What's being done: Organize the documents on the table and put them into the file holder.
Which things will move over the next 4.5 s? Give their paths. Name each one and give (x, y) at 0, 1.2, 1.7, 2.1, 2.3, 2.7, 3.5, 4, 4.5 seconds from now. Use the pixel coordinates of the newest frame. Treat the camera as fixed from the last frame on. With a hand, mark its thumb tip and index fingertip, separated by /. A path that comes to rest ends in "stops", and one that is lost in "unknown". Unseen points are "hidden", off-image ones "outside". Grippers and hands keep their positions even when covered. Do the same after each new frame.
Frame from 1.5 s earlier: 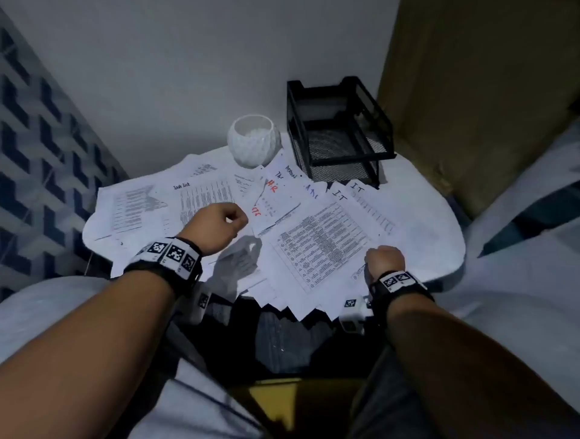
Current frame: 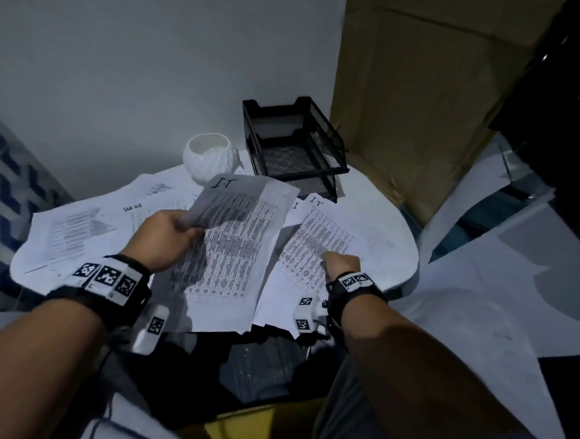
printed sheet marked IT: (231, 249) (226, 256) (237, 256) (237, 265) (240, 260) (231, 250) hidden hidden hidden
printed sheet marked I.T: (313, 249) (300, 244) (306, 240) (310, 235) (274, 197) (273, 229) (233, 252) stops
left hand: (199, 230)/(200, 237) (204, 235)/(200, 245) (212, 237)/(208, 242) (212, 237)/(209, 238) (213, 233)/(210, 236) (205, 226)/(209, 214) (205, 236)/(205, 191) (204, 236)/(205, 192) (209, 236)/(211, 191)
right hand: (320, 262)/(330, 265) (315, 247)/(329, 251) (323, 258)/(322, 254) (301, 270)/(296, 259) (285, 243)/(280, 240) (340, 267)/(350, 269) (338, 276)/(367, 257) (354, 272)/(378, 260) (353, 268)/(352, 266)

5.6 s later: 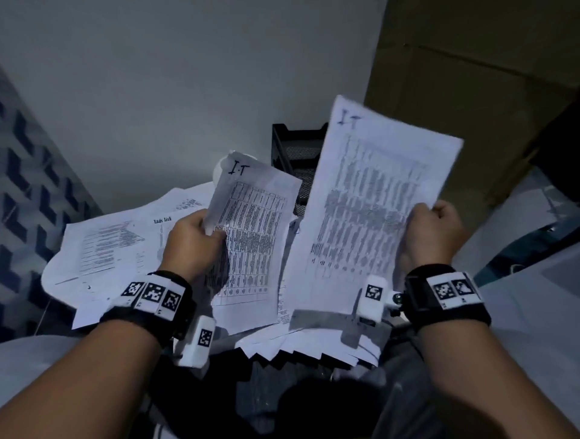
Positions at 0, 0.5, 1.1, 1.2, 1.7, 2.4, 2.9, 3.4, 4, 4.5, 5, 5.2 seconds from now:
printed sheet marked IT: (362, 217) (283, 255) (240, 251) (240, 251) (234, 234) hidden hidden hidden hidden hidden hidden hidden
printed sheet with faint IT label: hidden hidden (293, 294) (295, 288) (335, 247) (281, 275) (245, 260) (237, 254) (240, 243) hidden hidden hidden
printed papers marked ADMIN: hidden hidden (319, 257) (319, 257) hidden hidden (302, 272) (327, 253) (319, 257) (297, 243) (284, 239) (283, 239)
left hand: (222, 229)/(221, 226) (237, 208)/(249, 223) (204, 225)/(210, 232) (204, 226)/(210, 231) (200, 221)/(207, 223) (245, 253)/(248, 255) (208, 237)/(211, 243) (201, 235)/(207, 241) (223, 226)/(223, 232) (255, 227)/(259, 224) (248, 242)/(248, 229) (238, 239)/(242, 241)
right hand: (419, 212)/(420, 208) (328, 246)/(331, 242) (316, 307)/(324, 307) (323, 290)/(324, 290) (384, 191)/(384, 187) (333, 228)/(333, 223) (323, 273)/(330, 271) (378, 241)/(375, 233) (365, 226)/(363, 216) (342, 219)/(341, 206) (321, 236)/(322, 217) (318, 236)/(321, 220)

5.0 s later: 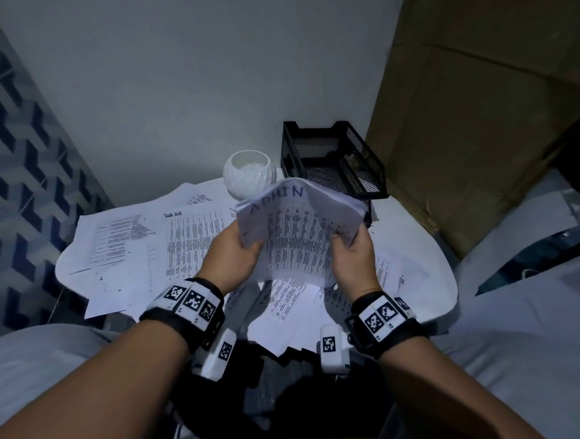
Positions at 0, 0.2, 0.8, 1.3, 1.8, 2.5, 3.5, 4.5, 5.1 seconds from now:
printed papers marked ADMIN: (297, 235) (296, 235) (284, 197) (347, 160) (326, 156) (330, 160) stops
printed sheet marked I.T: hidden hidden hidden (283, 273) (283, 273) (283, 273) (320, 242) (284, 247) (281, 247)
left hand: (261, 238)/(260, 225) (250, 234)/(255, 237) (243, 214)/(242, 226) (262, 214)/(264, 219) (250, 208)/(255, 212) (247, 208)/(251, 215) (269, 240)/(259, 212) (253, 237)/(251, 247) (250, 237)/(247, 247)
right hand: (333, 234)/(335, 215) (330, 234)/(334, 217) (324, 258)/(320, 256) (368, 199)/(361, 193) (346, 180)/(335, 179) (336, 224)/(335, 229) (368, 245)/(368, 236) (376, 288)/(385, 294) (370, 283)/(378, 287)

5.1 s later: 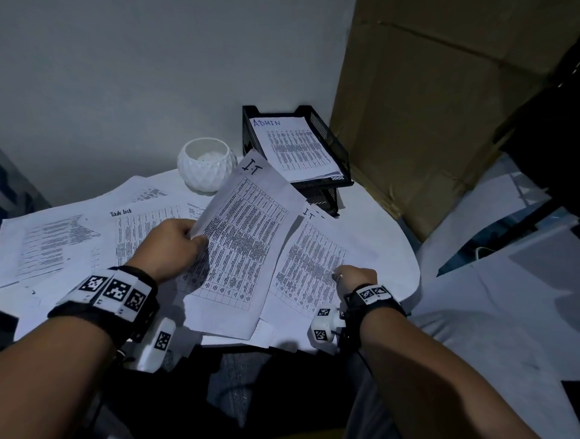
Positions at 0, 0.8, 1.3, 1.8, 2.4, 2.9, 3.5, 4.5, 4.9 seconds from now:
printed sheet marked I.T: (240, 244) (231, 244) (209, 234) hidden hidden hidden hidden hidden hidden
printed sheet marked IT: (308, 270) (312, 261) (330, 236) (255, 241) (242, 248) (239, 248) (208, 239) (257, 171) (252, 172)
printed sheet marked I.T: hidden hidden hidden (346, 256) (330, 273) (329, 272) (327, 220) (235, 260) (233, 258)
left hand: (205, 236)/(202, 248) (191, 232)/(190, 244) (166, 229)/(173, 237) (218, 217)/(219, 240) (207, 235)/(201, 245) (207, 235)/(205, 244) (166, 231)/(172, 238) (198, 235)/(198, 246) (194, 235)/(196, 245)
right hand: (337, 273)/(345, 276) (352, 261)/(353, 258) (362, 248)/(367, 249) (290, 254)/(288, 254) (340, 281)/(366, 284) (348, 286)/(348, 285) (344, 245)/(360, 245) (335, 273)/(335, 276) (313, 278)/(318, 283)

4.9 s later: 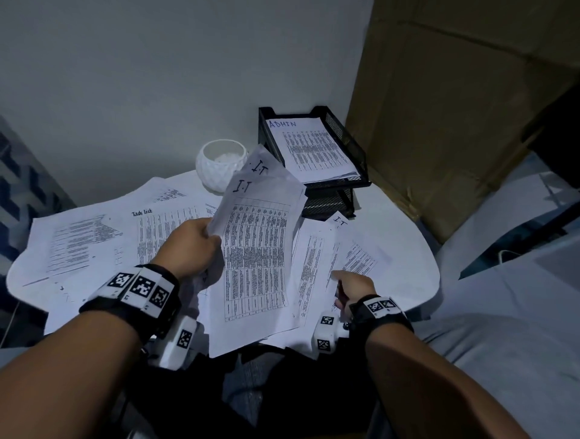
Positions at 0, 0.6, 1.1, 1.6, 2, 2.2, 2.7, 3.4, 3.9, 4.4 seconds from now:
printed sheet marked IT: (272, 172) (258, 168) (259, 170) (266, 174) (266, 175) (264, 177) (258, 171) (250, 137) hidden hidden
printed sheet marked I.T: (254, 258) (242, 257) (242, 262) (247, 259) (248, 260) (246, 261) (242, 257) (241, 232) (239, 202) (241, 200)
printed sheet marked IT: (355, 256) (352, 242) (338, 255) (336, 253) (334, 252) (334, 251) (345, 225) (320, 210) (276, 237) (270, 234)
printed papers marked I.T: hidden hidden hidden hidden hidden hidden hidden hidden (357, 243) (351, 265)
left hand: (215, 235)/(216, 244) (200, 236)/(206, 243) (200, 247)/(208, 249) (206, 239)/(212, 245) (208, 237)/(211, 245) (206, 238)/(209, 246) (201, 237)/(207, 244) (218, 229)/(215, 238) (231, 240)/(234, 241) (229, 239)/(232, 238)
right hand: (330, 279)/(336, 285) (391, 216)/(395, 215) (349, 280)/(366, 260) (356, 293)/(370, 255) (338, 304)/(366, 258) (347, 297)/(367, 257) (378, 233)/(380, 242) (341, 227)/(361, 229) (317, 248)/(321, 251) (347, 289)/(380, 254)

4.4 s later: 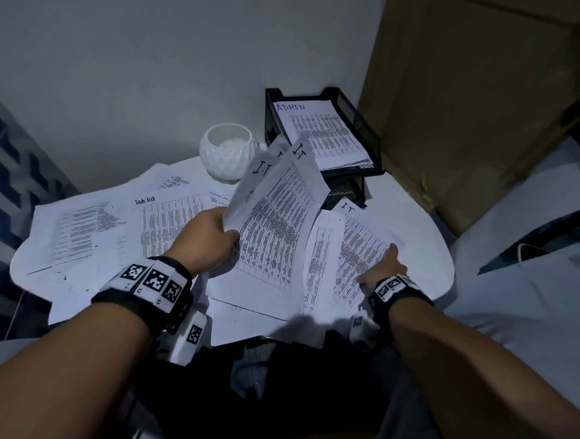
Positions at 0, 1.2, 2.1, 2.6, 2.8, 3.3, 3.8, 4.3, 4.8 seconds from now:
printed sheet marked I.T: (246, 190) (179, 157) hidden hidden hidden hidden hidden hidden hidden
printed sheet marked IT: (276, 226) (228, 169) hidden hidden hidden hidden hidden hidden hidden
printed papers marked I.T: (361, 258) (325, 170) (273, 176) (254, 228) (256, 227) (247, 224) (243, 203) (235, 202) (315, 148)
left hand: (234, 231)/(237, 230) (190, 216)/(197, 219) (219, 209)/(220, 211) (208, 226)/(211, 186) (211, 222)/(215, 181) (210, 198)/(209, 187) (177, 176)/(176, 176) (175, 179)/(181, 184) (219, 185)/(226, 186)
right hand: (357, 283)/(392, 246) (352, 197)/(353, 186) (315, 208)/(312, 190) (313, 222)/(312, 202) (308, 218)/(304, 198) (303, 204)/(297, 182) (304, 247)/(313, 240) (293, 257)/(288, 256) (350, 201)/(343, 193)

